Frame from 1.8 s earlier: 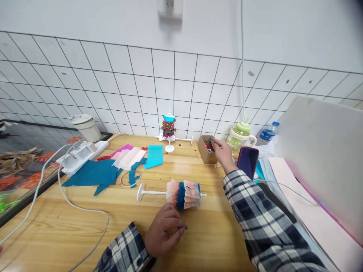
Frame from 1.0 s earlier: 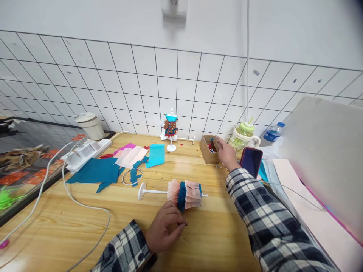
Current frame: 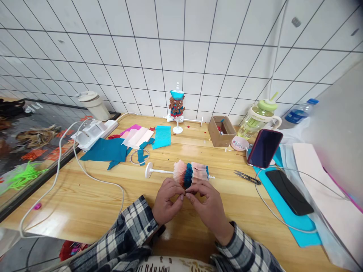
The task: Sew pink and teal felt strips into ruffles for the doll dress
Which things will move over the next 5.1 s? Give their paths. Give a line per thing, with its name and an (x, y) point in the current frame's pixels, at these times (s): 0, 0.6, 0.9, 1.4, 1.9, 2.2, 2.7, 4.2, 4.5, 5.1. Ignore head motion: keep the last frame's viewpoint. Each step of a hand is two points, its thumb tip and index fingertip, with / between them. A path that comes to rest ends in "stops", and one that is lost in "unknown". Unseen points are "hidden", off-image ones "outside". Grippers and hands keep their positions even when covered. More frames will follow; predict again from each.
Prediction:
pink and teal ruffled dress on white mannequin stand: (187, 175) (188, 175) (195, 175) stops
left hand: (183, 195)/(186, 198) (184, 190)/(189, 175) (195, 181)/(198, 172) (195, 177)/(195, 171) stops
right hand: (188, 194)/(186, 192) (209, 179)/(206, 182) (211, 168)/(206, 160) (203, 174)/(198, 168) (204, 176)/(198, 168) (204, 177)/(198, 170) (203, 176)/(198, 170) (201, 169)/(198, 168) (200, 171)/(196, 169) (199, 172)/(195, 169)

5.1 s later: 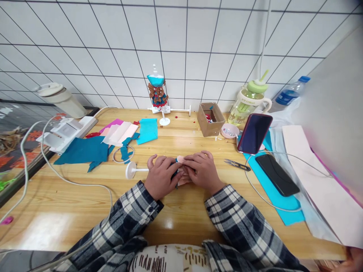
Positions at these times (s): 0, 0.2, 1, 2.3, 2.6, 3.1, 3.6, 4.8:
pink and teal ruffled dress on white mannequin stand: (180, 171) (179, 171) (179, 172) (169, 153) (176, 172) (176, 176) (174, 178) (179, 174)
left hand: (182, 172)/(182, 166) (181, 171)/(182, 166) (180, 171)/(181, 166) (154, 172)/(152, 170) (156, 181)/(158, 182) (156, 174)/(161, 163) (162, 179)/(169, 168) (180, 186)/(183, 185)
right hand: (186, 166)/(181, 164) (186, 166)/(181, 164) (186, 166)/(182, 162) (214, 159)/(209, 156) (210, 165)/(206, 152) (202, 171)/(195, 159) (189, 185)/(181, 181) (188, 185)/(184, 177)

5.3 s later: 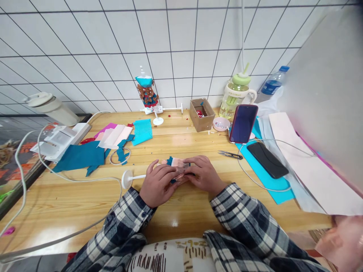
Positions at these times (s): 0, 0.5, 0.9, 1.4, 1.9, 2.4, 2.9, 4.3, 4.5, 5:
pink and teal ruffled dress on white mannequin stand: (175, 168) (175, 168) (176, 167) (177, 166) (177, 166) (177, 166) (177, 167) (183, 171) stops
left hand: (177, 181)/(180, 175) (176, 178)/(178, 176) (175, 176)/(178, 175) (175, 176)/(177, 176) (174, 175)/(176, 175) (176, 174)/(177, 173) (175, 174)/(176, 173) (117, 165)/(123, 160) (124, 162)/(133, 157) (123, 161)/(121, 162)
right hand: (186, 175)/(184, 174) (184, 176)/(182, 173) (185, 173)/(183, 170) (186, 171)/(187, 170) (183, 172)/(181, 170) (183, 171)/(181, 169) (188, 170)/(187, 168) (204, 154)/(201, 155) (204, 154)/(201, 155) (219, 158)/(212, 146)

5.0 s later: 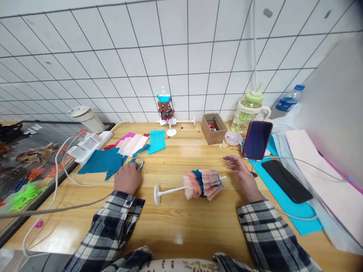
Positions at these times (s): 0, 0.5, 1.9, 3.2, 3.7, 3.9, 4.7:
pink and teal ruffled dress on white mannequin stand: (199, 184) (198, 183) (199, 172) stops
thin white tape roll: (137, 163) (133, 161) (182, 176) (180, 179) (174, 180) (139, 159) (140, 166)
small strip of white tape: hidden hidden hidden hidden (192, 197) (197, 188) (186, 193)
left hand: (139, 168)/(137, 168) (141, 162)/(140, 157) (182, 193)/(192, 182) (184, 192)/(186, 187) (163, 182)/(167, 186) (145, 168)/(146, 165) (181, 195)/(185, 192)
right hand: (232, 173)/(225, 160) (220, 178)/(214, 174) (189, 189)/(191, 179) (192, 185)/(189, 183) (198, 195)/(194, 199) (203, 192)/(199, 193) (190, 194)/(189, 194)

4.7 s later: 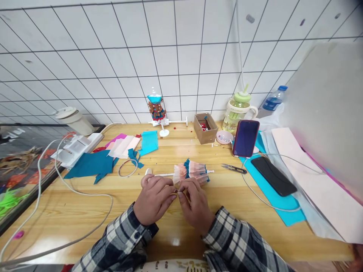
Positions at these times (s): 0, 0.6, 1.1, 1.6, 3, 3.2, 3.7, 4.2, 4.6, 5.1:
small strip of white tape: (176, 193) (174, 196) (177, 184) (177, 187) (174, 191) (176, 190) (172, 191) stops
left hand: (172, 194)/(176, 191) (172, 197)/(176, 200) (174, 191)/(182, 187) (173, 194)/(178, 192) (173, 192)/(176, 196) (174, 192)/(176, 195) (169, 192)/(173, 197) (173, 194)/(176, 195) (171, 193)/(174, 199) (171, 192)/(176, 195)
right hand: (181, 193)/(179, 193) (179, 193)/(182, 182) (180, 190)/(176, 186) (180, 189)/(177, 190) (178, 191)/(176, 192) (178, 191)/(175, 191) (177, 194)/(171, 191) (178, 193)/(174, 191) (177, 196)/(171, 194) (177, 194)/(173, 191)

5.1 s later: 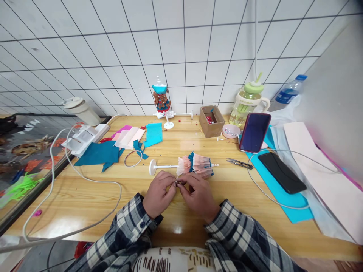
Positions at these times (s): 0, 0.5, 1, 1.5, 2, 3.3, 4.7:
left hand: (175, 183)/(180, 186) (175, 184)/(179, 188) (173, 190)/(178, 195) (173, 191)/(179, 194) (174, 190)/(180, 192) (178, 194)/(185, 193) (200, 164)/(199, 164)
right hand: (180, 185)/(176, 182) (182, 183)/(181, 183) (208, 127)/(211, 125) (215, 117)/(212, 116) (220, 115)/(218, 112) (183, 192)/(182, 191) (206, 167)/(202, 166)

